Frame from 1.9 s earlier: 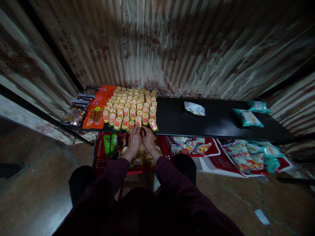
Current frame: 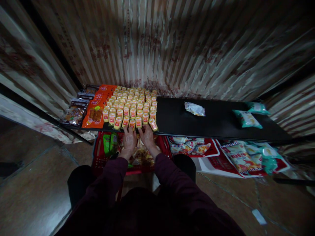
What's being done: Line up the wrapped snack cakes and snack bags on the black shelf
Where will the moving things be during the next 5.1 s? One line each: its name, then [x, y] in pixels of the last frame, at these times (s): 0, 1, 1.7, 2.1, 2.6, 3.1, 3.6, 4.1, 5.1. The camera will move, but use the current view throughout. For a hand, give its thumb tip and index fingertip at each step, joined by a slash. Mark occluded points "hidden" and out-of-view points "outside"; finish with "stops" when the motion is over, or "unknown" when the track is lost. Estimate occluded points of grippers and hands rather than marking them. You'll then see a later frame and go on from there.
left hand: [134, 131]/[132, 129] [134, 130]/[131, 127] [134, 128]/[132, 125] [134, 126]/[133, 124] [134, 126]/[133, 124] [134, 127]/[134, 126] [134, 128]/[134, 127] [135, 129]/[135, 128] [136, 132]/[137, 132]
right hand: [140, 129]/[142, 127] [142, 127]/[142, 127] [142, 127]/[142, 128] [141, 127]/[142, 126] [142, 127]/[144, 120] [141, 127]/[145, 119] [140, 128]/[145, 119] [141, 129]/[146, 121] [143, 132]/[146, 125]

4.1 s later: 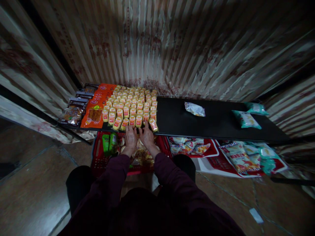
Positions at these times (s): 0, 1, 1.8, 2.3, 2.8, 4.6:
left hand: [134, 129]/[135, 128] [136, 132]/[137, 133] [138, 155]/[139, 155] unknown
right hand: [141, 129]/[146, 121] [143, 132]/[146, 125] [145, 151]/[142, 148] unknown

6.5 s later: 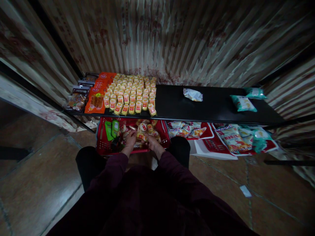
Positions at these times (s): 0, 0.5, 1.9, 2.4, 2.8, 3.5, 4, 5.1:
yellow wrapped snack cake with red label: [141, 136] [140, 137] [141, 131] [142, 129] [144, 123] [144, 115] [145, 112] [145, 108]
left hand: [136, 134]/[137, 132] [138, 136]/[138, 135] [141, 136]/[139, 134] [141, 135]/[140, 131] [142, 129]/[141, 126] [141, 121]/[140, 119] [142, 118]/[142, 115] [142, 114]/[143, 111]
right hand: [143, 133]/[142, 135] [143, 131]/[143, 133] [145, 134]/[145, 133] [146, 133]/[146, 131] [146, 131]/[146, 126] [147, 124]/[147, 120] [148, 122]/[147, 117] [149, 120]/[147, 113]

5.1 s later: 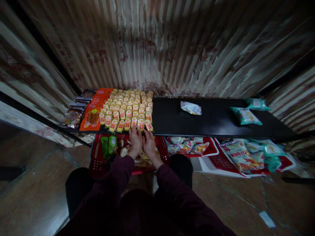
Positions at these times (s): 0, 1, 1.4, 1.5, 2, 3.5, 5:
right hand: [145, 137]/[143, 130] [147, 133]/[148, 124] [146, 131]/[150, 122] [147, 130]/[150, 122] [150, 129]/[155, 120] [146, 126]/[153, 120] [147, 127]/[151, 119]

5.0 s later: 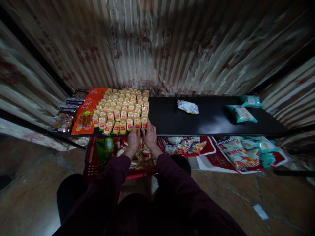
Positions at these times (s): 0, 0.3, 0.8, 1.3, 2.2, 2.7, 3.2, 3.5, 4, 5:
left hand: [138, 130]/[137, 127] [138, 131]/[137, 127] [138, 132]/[138, 131] [138, 136]/[138, 134] unknown
right hand: [143, 129]/[148, 120] [143, 128]/[147, 120] [143, 131]/[149, 122] [143, 134]/[150, 125] [144, 158]/[141, 156] [146, 156]/[143, 155] [144, 157]/[140, 156] [143, 157]/[139, 155] [140, 156]/[138, 155] [142, 154]/[142, 151]

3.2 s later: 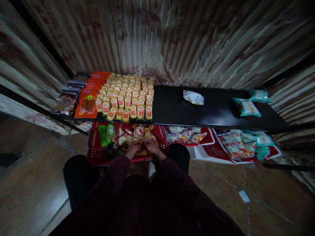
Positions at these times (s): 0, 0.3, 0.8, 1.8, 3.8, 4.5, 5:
yellow wrapped snack cake with red label: hidden hidden [139, 144] [139, 141] [139, 139] [139, 140] [137, 137]
left hand: [140, 145]/[140, 143] [141, 143]/[140, 142] [138, 141]/[137, 142] [135, 145]/[136, 141] [137, 140]/[138, 137] stops
right hand: [145, 143]/[142, 142] [144, 144]/[140, 142] [142, 143]/[140, 141] [144, 141]/[144, 138] [143, 142]/[143, 136] stops

